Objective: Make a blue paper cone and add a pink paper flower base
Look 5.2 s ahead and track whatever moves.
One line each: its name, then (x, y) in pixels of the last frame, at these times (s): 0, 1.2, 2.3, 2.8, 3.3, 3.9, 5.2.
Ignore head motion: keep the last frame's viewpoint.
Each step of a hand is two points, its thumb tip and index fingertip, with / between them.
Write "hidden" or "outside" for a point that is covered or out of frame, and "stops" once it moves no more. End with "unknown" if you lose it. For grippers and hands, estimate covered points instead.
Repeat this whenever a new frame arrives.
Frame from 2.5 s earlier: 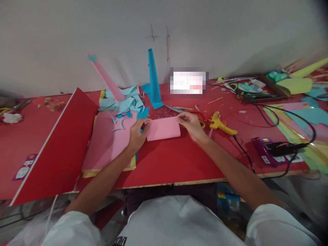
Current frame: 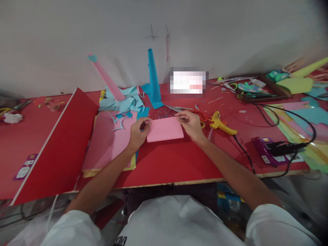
folded pink paper sheet: (165, 129) (165, 129) (165, 129) (165, 129) (165, 129) (162, 133) (158, 117)
right hand: (175, 117)/(175, 117) (174, 118)/(175, 116) (175, 117)/(176, 116) (175, 117)/(176, 117) (175, 117)/(176, 119) (172, 125)/(175, 129) (176, 117)/(173, 122)

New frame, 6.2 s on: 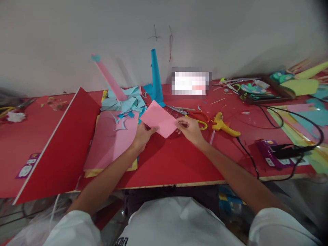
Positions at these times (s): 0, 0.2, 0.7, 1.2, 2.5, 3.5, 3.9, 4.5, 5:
folded pink paper sheet: (159, 119) (163, 124) (167, 127) (167, 129) (167, 130) (169, 122) (170, 122) stops
left hand: (160, 125)/(154, 120) (163, 130)/(157, 121) (161, 126)/(158, 128) (156, 123)/(155, 128) (164, 129)/(156, 144) (164, 130)/(160, 138) (162, 129)/(159, 136) (162, 131)/(159, 136) (165, 134)/(164, 135)
right hand: (173, 122)/(174, 126) (170, 126)/(178, 131) (169, 126)/(181, 132) (169, 128)/(184, 131) (171, 126)/(179, 133) (174, 121)/(185, 130) (175, 121)/(186, 130) (178, 120)/(186, 129) (177, 120)/(181, 128)

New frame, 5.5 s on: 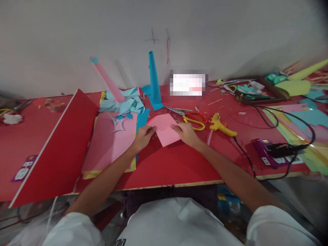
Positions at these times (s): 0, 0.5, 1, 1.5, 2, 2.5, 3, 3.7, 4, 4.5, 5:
folded pink paper sheet: (166, 129) (165, 129) (165, 130) (165, 131) (165, 131) (164, 135) (161, 126) (160, 122) (161, 124) (158, 136) (157, 117)
left hand: (159, 126)/(155, 136) (156, 124)/(153, 133) (154, 124)/(151, 131) (154, 123)/(151, 129) (150, 121)/(150, 126) (152, 126)/(149, 129) (148, 121)/(146, 125) (146, 120)/(148, 124) (149, 122)/(147, 117) (150, 122)/(152, 120) (156, 130)/(157, 129)
right hand: (170, 124)/(177, 132) (169, 125)/(179, 132) (169, 125)/(179, 132) (169, 126)/(178, 133) (169, 125)/(178, 133) (166, 128)/(177, 134) (170, 122)/(174, 128) (174, 120)/(172, 118) (174, 120)/(173, 122) (174, 122)/(171, 130) (171, 122)/(173, 125)

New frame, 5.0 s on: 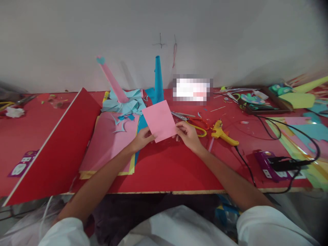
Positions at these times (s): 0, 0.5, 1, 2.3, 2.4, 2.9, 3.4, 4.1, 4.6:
folded pink paper sheet: (160, 121) (166, 123) (167, 119) (153, 112) (153, 111) (147, 107) (148, 64) (181, 78) (182, 79)
scissors with yellow and red handles: (190, 122) (190, 122) (190, 122) (190, 122) (190, 122) (190, 122) (191, 121) (193, 119) (197, 118)
left hand: (158, 134)/(158, 133) (154, 130)/(156, 127) (161, 131)/(153, 139) (150, 125)/(147, 134) (149, 125)/(146, 133) (146, 122)/(143, 131) (151, 87)/(149, 100) (183, 100)/(177, 108) (186, 102)/(180, 111)
right hand: (174, 128)/(175, 130) (174, 128)/(176, 133) (174, 128)/(173, 131) (195, 125)/(195, 123) (198, 128)/(197, 124) (200, 128)/(199, 124) unknown

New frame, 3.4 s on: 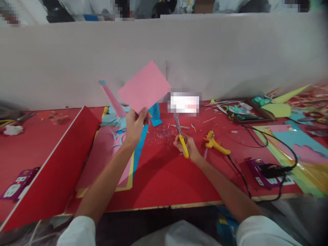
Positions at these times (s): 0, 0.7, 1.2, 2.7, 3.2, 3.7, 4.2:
folded pink paper sheet: (145, 89) (173, 99) (174, 100) (174, 104) (172, 106) (169, 107) (167, 110)
left hand: (147, 107)/(147, 116) (176, 118)/(171, 124) (178, 119)/(174, 126) (167, 119)/(162, 123) (163, 118)/(157, 120) (161, 117)/(155, 119) (161, 116)/(152, 118)

